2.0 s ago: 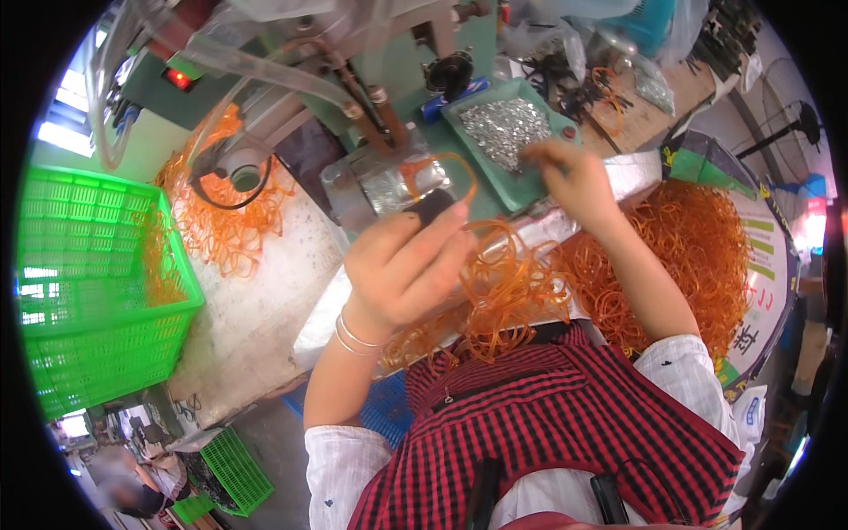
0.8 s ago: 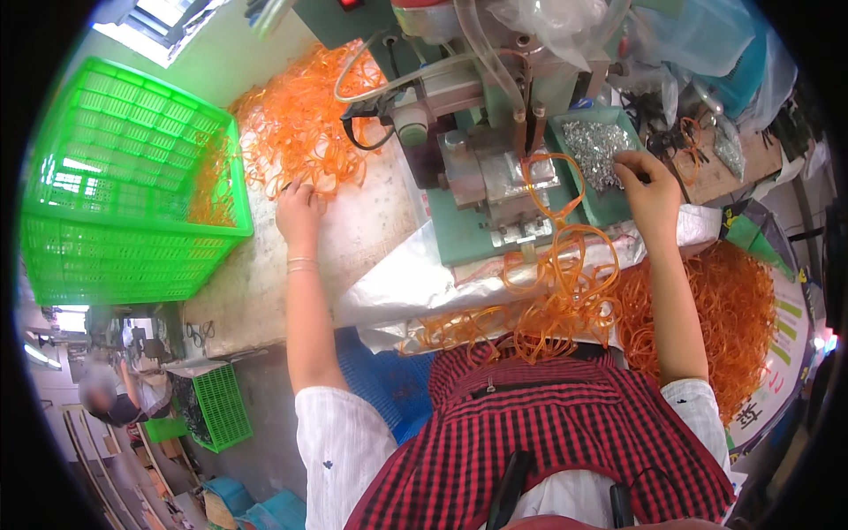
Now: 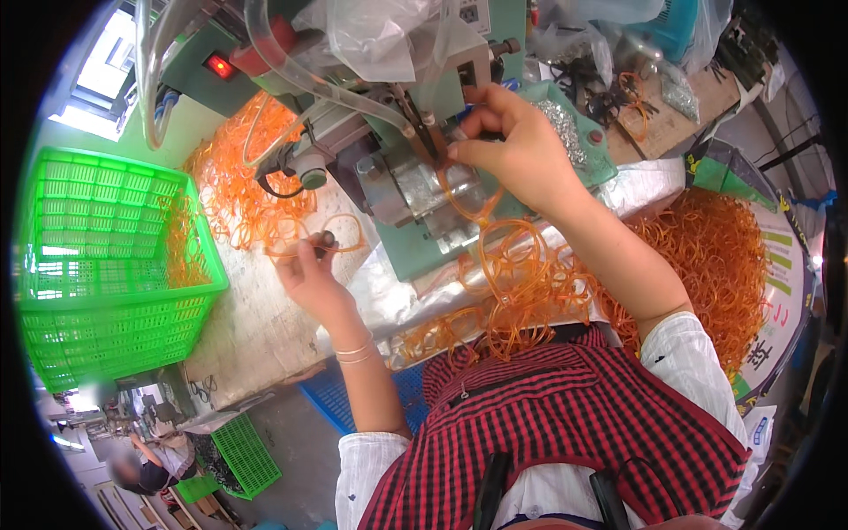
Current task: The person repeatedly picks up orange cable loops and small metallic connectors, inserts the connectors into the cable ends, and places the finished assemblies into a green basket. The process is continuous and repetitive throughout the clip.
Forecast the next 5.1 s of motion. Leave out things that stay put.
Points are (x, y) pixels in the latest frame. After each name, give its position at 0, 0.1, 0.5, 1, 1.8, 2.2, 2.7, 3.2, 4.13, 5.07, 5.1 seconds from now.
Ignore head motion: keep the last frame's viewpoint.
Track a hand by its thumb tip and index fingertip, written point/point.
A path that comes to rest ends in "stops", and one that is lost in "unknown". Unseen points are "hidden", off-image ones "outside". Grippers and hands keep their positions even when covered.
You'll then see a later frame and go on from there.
orange eyeglass frame: (311, 238) (288, 218) (302, 175) (497, 212) (489, 217) (489, 217) (489, 217) (489, 217) hidden hidden hidden
orange eyeglass frame: hidden hidden hidden hidden hidden hidden hidden (270, 155) (499, 217) (491, 224) (491, 224)
bunch of orange eyeglass frames: (527, 298) (527, 298) (527, 298) (527, 298) (660, 304) hidden hidden hidden hidden hidden hidden
left hand: (299, 236)/(298, 238) (274, 238)/(271, 234) (292, 189)/(288, 188) (483, 227)/(484, 230) (674, 336)/(677, 283) (398, 312)/(399, 305) (289, 232)/(286, 227) (267, 169)/(247, 166) (487, 247)/(487, 241) (260, 265)/(258, 266) (254, 257)/(253, 256)
right hand: (457, 148)/(457, 103) (454, 151)/(451, 106) (473, 179)/(456, 117) (577, 146)/(567, 131) (556, 112)/(551, 95) (627, 173)/(624, 162) (463, 142)/(461, 99) (438, 152)/(437, 101) (566, 164)/(568, 160) (618, 179)/(615, 166) (605, 178)/(601, 164)

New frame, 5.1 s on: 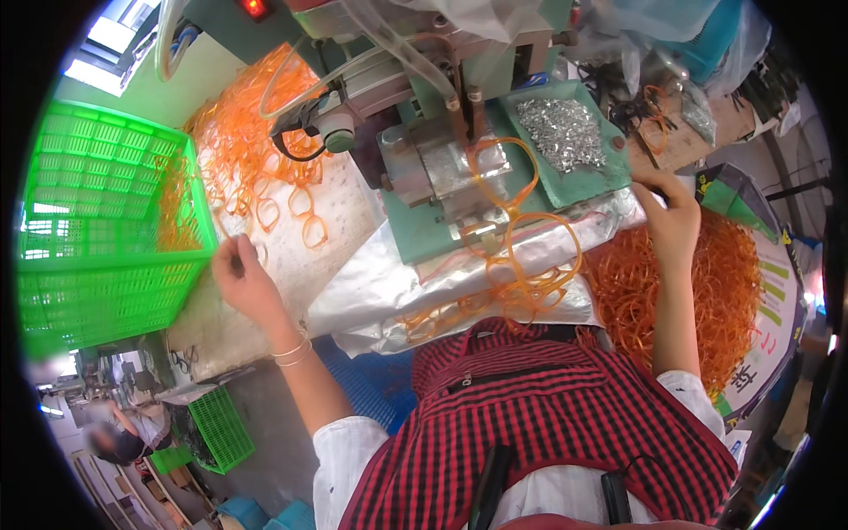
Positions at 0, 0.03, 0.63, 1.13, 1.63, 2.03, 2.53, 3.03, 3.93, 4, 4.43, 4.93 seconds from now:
orange eyeglass frame: (231, 213) (231, 213) (284, 173) (484, 204) (520, 204) (506, 209) (506, 209) (506, 209) hidden hidden hidden hidden
orange eyeglass frame: hidden hidden hidden hidden hidden hidden hidden hidden (291, 118) (276, 115) (420, 201) (310, 149)
left hand: (252, 238)/(250, 239) (247, 229)/(246, 228) (263, 188)/(262, 174) (450, 237)/(455, 231) (499, 215)/(510, 213) (442, 315)/(425, 291) (319, 204)/(307, 211) (414, 255)/(417, 238) (279, 148)/(249, 133) (280, 127)/(249, 115) (415, 213)/(401, 207) (308, 172)/(299, 156)
right hand: (633, 186)/(631, 172) (622, 183)/(619, 168) (475, 135)/(474, 86) (570, 176)/(553, 140) (579, 175)/(578, 164) (580, 165)/(582, 160) (588, 147)/(581, 139) (551, 124)/(546, 107) (468, 142)/(482, 80) (468, 140)/(480, 78) (510, 167)/(491, 102) (475, 155)/(461, 131)

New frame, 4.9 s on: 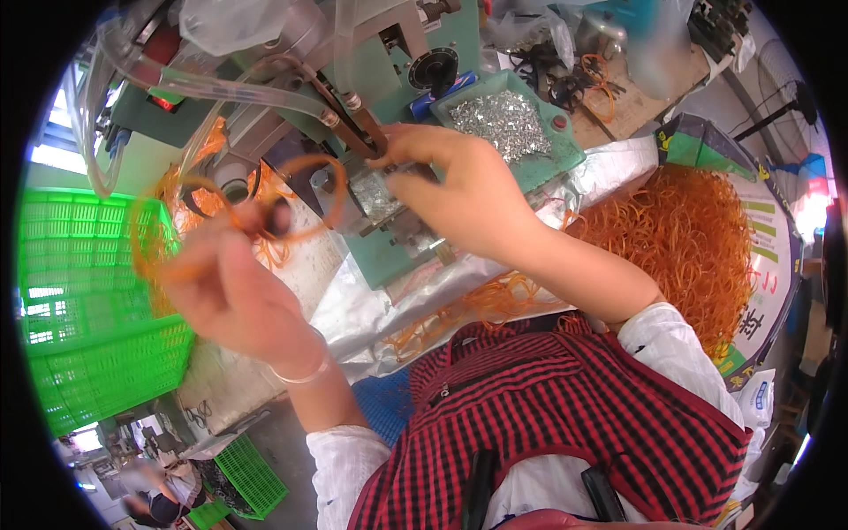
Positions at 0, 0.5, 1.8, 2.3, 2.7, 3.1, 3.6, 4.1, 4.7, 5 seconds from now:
orange eyeglass frame: (245, 215) (451, 219) (445, 227) (445, 227) hidden hidden hidden hidden hidden hidden
orange eyeglass frame: hidden hidden (276, 260) (277, 270) (199, 193) (452, 222) (463, 215) (448, 224) stops
left hand: (241, 240)/(231, 228) (437, 235)/(442, 242) (262, 258)/(253, 264) (267, 257)/(283, 253) (207, 198)/(202, 168) (427, 210)/(469, 219) (436, 209)/(476, 212) (268, 261)/(261, 268) (257, 253)/(258, 255) (255, 238)/(253, 235)
right hand: (402, 178)/(387, 157) (543, 120)/(531, 107) (522, 173)/(513, 142) (408, 154)/(406, 100) (396, 174)/(389, 110) (529, 163)/(512, 143) (531, 167)/(534, 162) (503, 134)/(497, 125) (546, 167)/(538, 158) (424, 147)/(415, 105)

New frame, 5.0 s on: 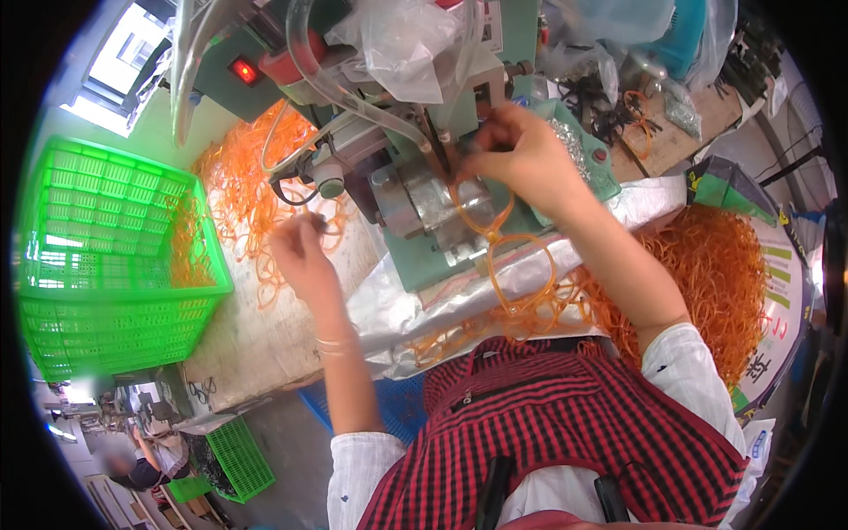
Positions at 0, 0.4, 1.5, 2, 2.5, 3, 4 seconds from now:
orange eyeglass frame: (302, 233) (306, 176) (501, 235) (488, 241) (488, 241) (488, 241) hidden
orange eyeglass frame: hidden hidden hidden hidden (261, 260) (298, 235) (282, 163)
left hand: (300, 227)/(298, 224) (301, 193)/(280, 185) (498, 275)/(494, 262) (289, 252)/(279, 259) (255, 257)/(264, 256) (281, 246)/(279, 235) (254, 175)/(249, 163)
right hand: (478, 165)/(473, 125) (455, 169)/(457, 119) (556, 167)/(560, 165) (542, 158)/(542, 148) (552, 212)/(551, 197) (461, 172)/(459, 128) (445, 174)/(453, 137)

